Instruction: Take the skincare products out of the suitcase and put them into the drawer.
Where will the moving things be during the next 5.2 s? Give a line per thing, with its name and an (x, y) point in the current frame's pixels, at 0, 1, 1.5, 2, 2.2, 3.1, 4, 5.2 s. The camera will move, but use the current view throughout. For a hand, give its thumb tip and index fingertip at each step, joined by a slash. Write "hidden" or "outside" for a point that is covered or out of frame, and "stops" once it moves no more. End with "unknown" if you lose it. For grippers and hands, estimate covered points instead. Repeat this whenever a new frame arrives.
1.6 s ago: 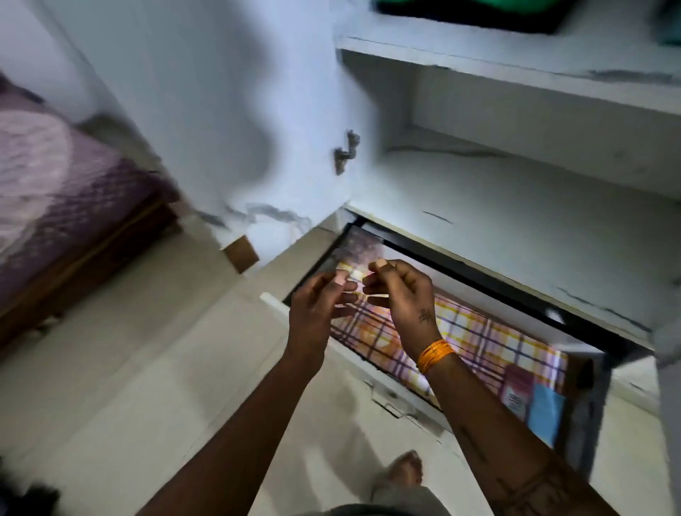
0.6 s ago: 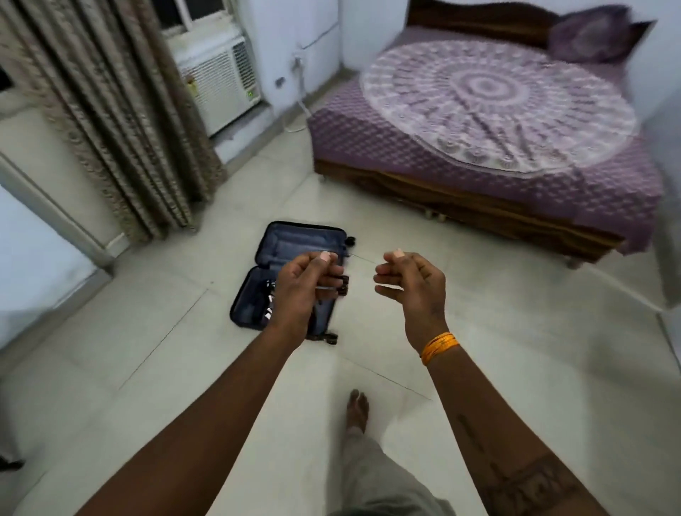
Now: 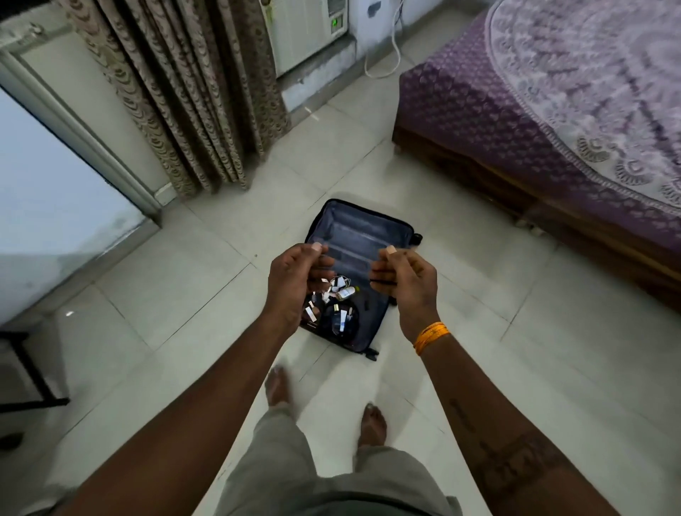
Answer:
yellow-capped cleanser bottle: (346, 293) (346, 293) (350, 292) (336, 283) (332, 286) (329, 289) (333, 268) (504, 258)
blue perfume bottle with gold cap: (336, 318) (336, 318) (336, 318) (336, 311) (336, 313) (333, 316) (357, 281) (529, 331)
left hand: (316, 249)/(326, 253) (336, 269)/(339, 268) (347, 301)/(347, 287) (337, 286)/(339, 286) (332, 288)/(334, 288) (329, 293)/(330, 291) (332, 273)/(334, 270) (489, 270)/(501, 262)
right hand: (391, 251)/(381, 260) (357, 273)/(353, 274) (356, 297)/(354, 297) (334, 309)/(335, 313) (336, 316)/(343, 311) (328, 318)/(340, 317) (354, 281)/(355, 283) (522, 336)/(535, 343)

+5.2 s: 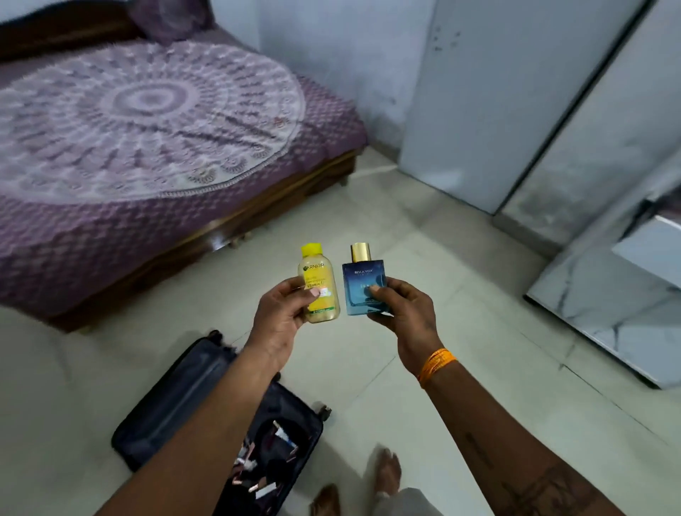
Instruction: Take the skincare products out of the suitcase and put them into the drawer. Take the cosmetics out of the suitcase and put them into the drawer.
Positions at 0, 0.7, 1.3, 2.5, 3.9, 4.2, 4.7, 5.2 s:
yellow-capped cleanser bottle: (318, 284) outside outside outside outside outside hidden hidden
blue perfume bottle with gold cap: (364, 283) outside outside outside hidden outside hidden hidden
left hand: (317, 295)/(313, 284) outside/(679, 303) outside outside outside outside (658, 319)/(628, 308) outside/(403, 505)
right hand: (372, 291)/(375, 283) outside outside outside outside outside (676, 261)/(653, 285) (431, 360)/(422, 388)

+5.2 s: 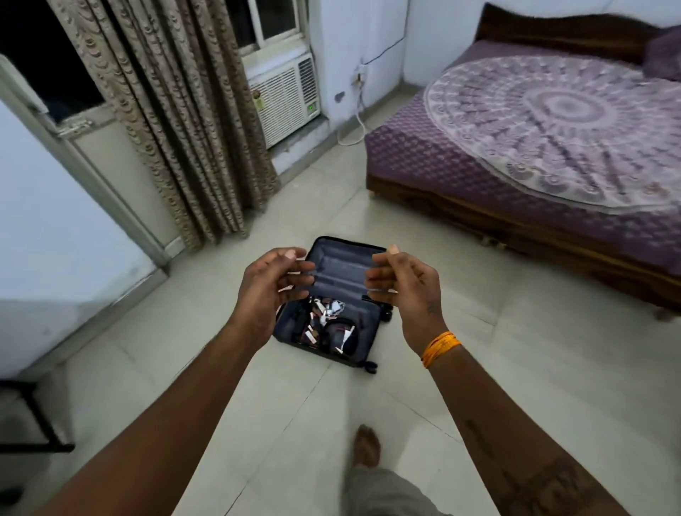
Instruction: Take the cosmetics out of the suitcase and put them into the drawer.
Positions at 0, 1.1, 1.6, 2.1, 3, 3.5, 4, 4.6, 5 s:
brown nail polish with rose-gold cap: hidden (311, 330) (311, 330) (311, 330) (311, 330) (311, 330) (313, 332) (318, 310) (334, 314)
dark nail polish with rose-gold cap: hidden hidden (308, 313) (311, 316) (299, 312) (301, 319) (310, 327) hidden hidden
grey nail polish with black cap: hidden hidden hidden (327, 306) (327, 307) (336, 310) (340, 322) (360, 323) (354, 325)
white nail polish with silver cap: hidden (315, 306) (315, 306) (319, 310) (320, 308) (332, 310) (339, 320) (357, 322) (352, 326)
left hand: (292, 254)/(304, 255) (287, 246)/(291, 250) (304, 307)/(306, 308) (310, 318)/(310, 315) (306, 313)/(305, 314) (307, 319)/(306, 322) (317, 329)/(307, 331) (322, 314)/(322, 316) (338, 314)/(339, 315)
right hand: (392, 249)/(374, 262) (326, 243)/(320, 250) (323, 299)/(320, 304) (317, 314)/(323, 319) (321, 309)/(329, 309) (329, 310)/(332, 319) (332, 322)/(334, 326) (354, 326)/(353, 327) (354, 321)/(354, 321)

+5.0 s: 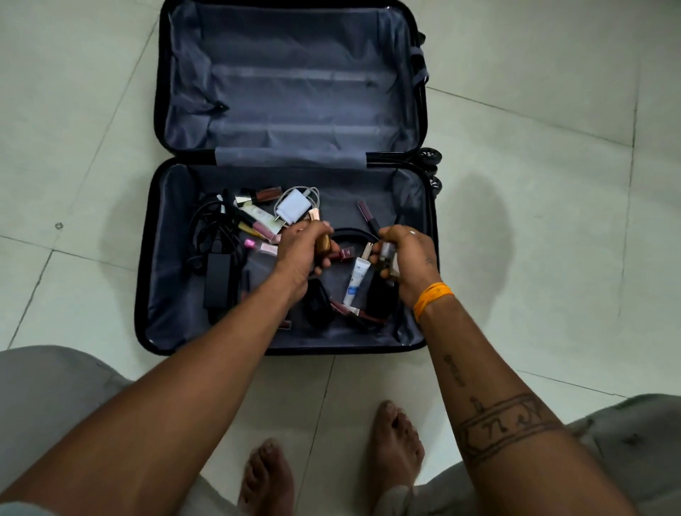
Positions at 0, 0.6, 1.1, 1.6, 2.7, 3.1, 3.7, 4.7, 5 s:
brown nail polish with rose-gold cap: (319, 234) outside hidden hidden hidden hidden hidden hidden hidden
grey nail polish with black cap: (385, 247) (539, 149) hidden hidden hidden hidden hidden hidden hidden
left hand: (328, 229)/(332, 233) (452, 2)/(427, 88) unknown
right hand: (384, 237)/(381, 236) (656, 18)/(617, 16) unknown

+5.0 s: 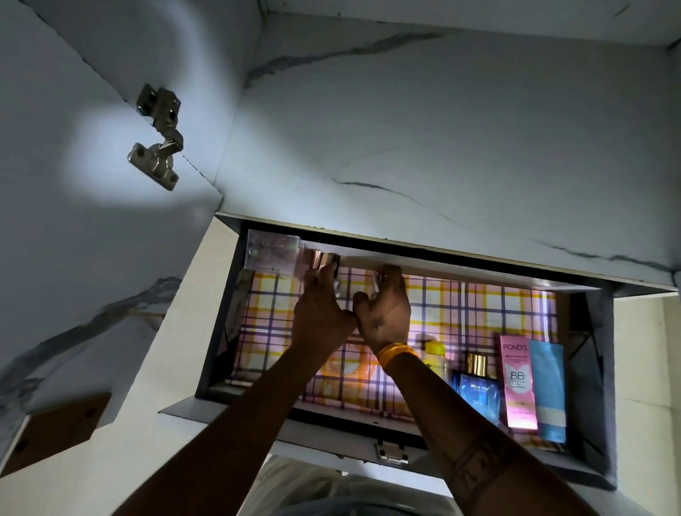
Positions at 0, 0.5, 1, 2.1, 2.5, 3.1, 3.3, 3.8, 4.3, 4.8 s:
dark nail polish with rose-gold cap: hidden (368, 277) (361, 281) (339, 354) (321, 417) hidden hidden hidden hidden hidden
white nail polish with silver cap: (377, 281) (397, 297) (373, 285) (356, 359) (341, 419) hidden hidden hidden hidden hidden
left hand: (348, 310)/(332, 260) (362, 307)/(361, 274) (339, 304)/(344, 283) (312, 277)/(314, 264) outside/(77, 482) unknown
right hand: (359, 296)/(377, 269) (387, 313)/(401, 284) (375, 306)/(370, 285) (350, 267)/(343, 262) (140, 461)/(140, 455) unknown

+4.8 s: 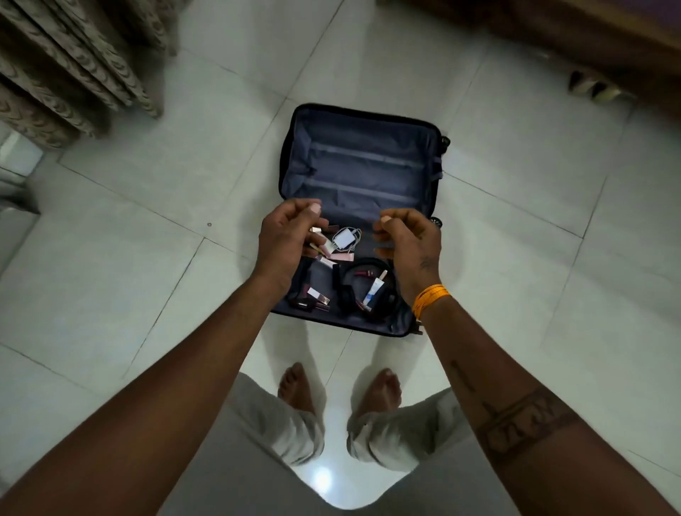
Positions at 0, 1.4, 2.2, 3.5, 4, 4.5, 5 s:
dark red nail polish: (365, 272) (358, 258) hidden (407, 275) (405, 276) (403, 268) hidden
light blue nail polish with gold cap: (382, 277) (382, 277) (382, 277) (382, 277) (381, 287) (359, 281) (326, 258)
left hand: (315, 210)/(319, 211) (302, 288)/(302, 291) (326, 266)/(327, 245) (377, 289)/(369, 288) (386, 284)/(375, 277) (361, 265)/(361, 266) (326, 252)/(323, 255)
right hand: (387, 224)/(382, 222) (353, 265)/(355, 267) (355, 268)/(357, 271) (398, 276)/(394, 278) (396, 278)/(394, 282) (395, 269)/(396, 273) (392, 260)/(397, 262)

